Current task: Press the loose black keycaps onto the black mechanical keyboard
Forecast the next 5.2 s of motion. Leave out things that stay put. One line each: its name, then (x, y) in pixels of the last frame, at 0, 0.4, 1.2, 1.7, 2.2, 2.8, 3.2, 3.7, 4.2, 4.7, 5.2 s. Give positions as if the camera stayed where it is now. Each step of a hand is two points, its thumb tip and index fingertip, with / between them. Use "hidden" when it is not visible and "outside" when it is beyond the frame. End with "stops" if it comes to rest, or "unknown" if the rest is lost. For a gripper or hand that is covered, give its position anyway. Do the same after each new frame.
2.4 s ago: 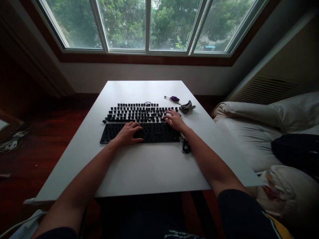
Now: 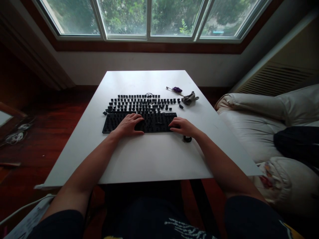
black keycap: hidden hidden hidden hidden hidden (159, 111) (159, 111) (157, 110) (154, 108) (161, 120) (163, 127)
right hand: (171, 129)/(170, 128) (171, 129)/(171, 127) (171, 127)/(169, 127) (171, 128)/(170, 127) (171, 129)/(171, 128) (169, 118)/(169, 118) (161, 112)/(159, 112) (160, 113)/(157, 111) (158, 113)/(157, 111) (162, 123)/(164, 121) (165, 130)/(164, 129)

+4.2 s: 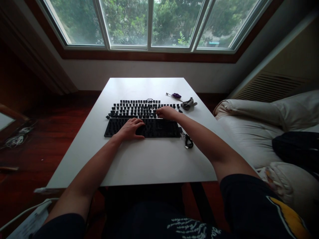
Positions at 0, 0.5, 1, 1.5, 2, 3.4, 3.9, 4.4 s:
black keycap: (156, 112) (162, 124) (164, 130) (164, 131) (164, 131) hidden hidden hidden
black keycap: hidden hidden hidden hidden (155, 114) (161, 113) (162, 116) (164, 127)
left hand: (144, 138)/(146, 125) (144, 136)/(146, 124) (144, 136)/(146, 123) (144, 136)/(146, 123) (144, 136)/(147, 123) (157, 115)/(159, 116) (160, 120)/(162, 118) (160, 128)/(165, 129)
right hand: (159, 117)/(158, 116) (163, 127)/(164, 125) (165, 133)/(165, 132) (166, 132)/(163, 130) (165, 133)/(164, 131) (168, 133)/(165, 130) stops

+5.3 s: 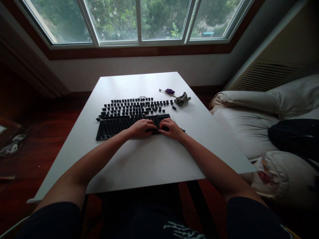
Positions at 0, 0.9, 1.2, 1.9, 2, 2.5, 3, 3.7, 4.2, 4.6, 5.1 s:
black keycap: hidden hidden hidden (145, 114) (145, 114) (145, 114) (145, 113) (146, 113) (151, 130) stops
left hand: (152, 132)/(158, 130) (155, 133)/(156, 130) (156, 132)/(156, 130) (156, 133)/(155, 131) (156, 133)/(156, 130) (144, 114)/(145, 113) (144, 114)/(144, 113) (146, 115)/(146, 113) (152, 132)/(152, 129) stops

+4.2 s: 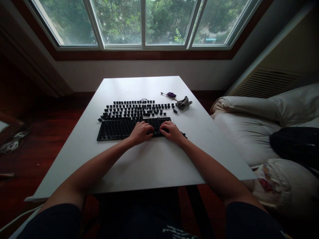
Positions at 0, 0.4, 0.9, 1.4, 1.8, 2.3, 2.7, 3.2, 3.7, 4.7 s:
left hand: (152, 134)/(153, 132) (153, 135)/(153, 132) (152, 135)/(153, 132) (151, 133)/(152, 132) (150, 133)/(152, 132) (150, 132)/(152, 132) (150, 133)/(152, 132) (151, 134)/(152, 133) (151, 136)/(152, 134) (141, 117)/(143, 117)

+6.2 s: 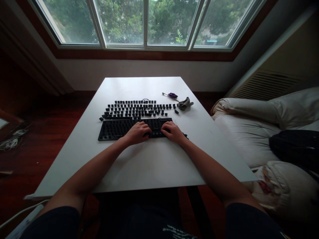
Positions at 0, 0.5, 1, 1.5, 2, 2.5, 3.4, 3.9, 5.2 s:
black keycap: hidden hidden hidden hidden hidden (138, 117) (135, 116) (139, 132) (141, 136)
left hand: (148, 135)/(151, 134) (149, 136)/(151, 134) (148, 137)/(150, 135) (145, 138)/(147, 133) (138, 126)/(139, 126) (130, 124)/(132, 122) (129, 123)/(131, 122) stops
right hand: (162, 131)/(162, 131) (162, 131)/(161, 131) (161, 131)/(161, 131) (156, 135)/(154, 134) (151, 126)/(149, 126) (140, 117)/(138, 117) (137, 118)/(136, 117) (140, 134)/(140, 133) (142, 136)/(142, 137)

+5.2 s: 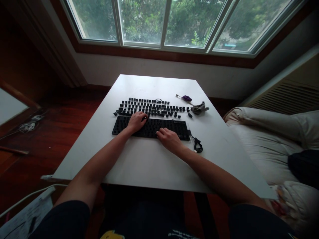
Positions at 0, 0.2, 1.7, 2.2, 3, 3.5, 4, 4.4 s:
black keycap: hidden (148, 115) (153, 129) stops
left hand: (146, 119)/(148, 118) (147, 116)/(149, 116) (153, 131)/(155, 129) stops
right hand: (160, 136)/(158, 136) (160, 137)/(157, 133) (170, 127)/(166, 127) (170, 128)/(166, 128) stops

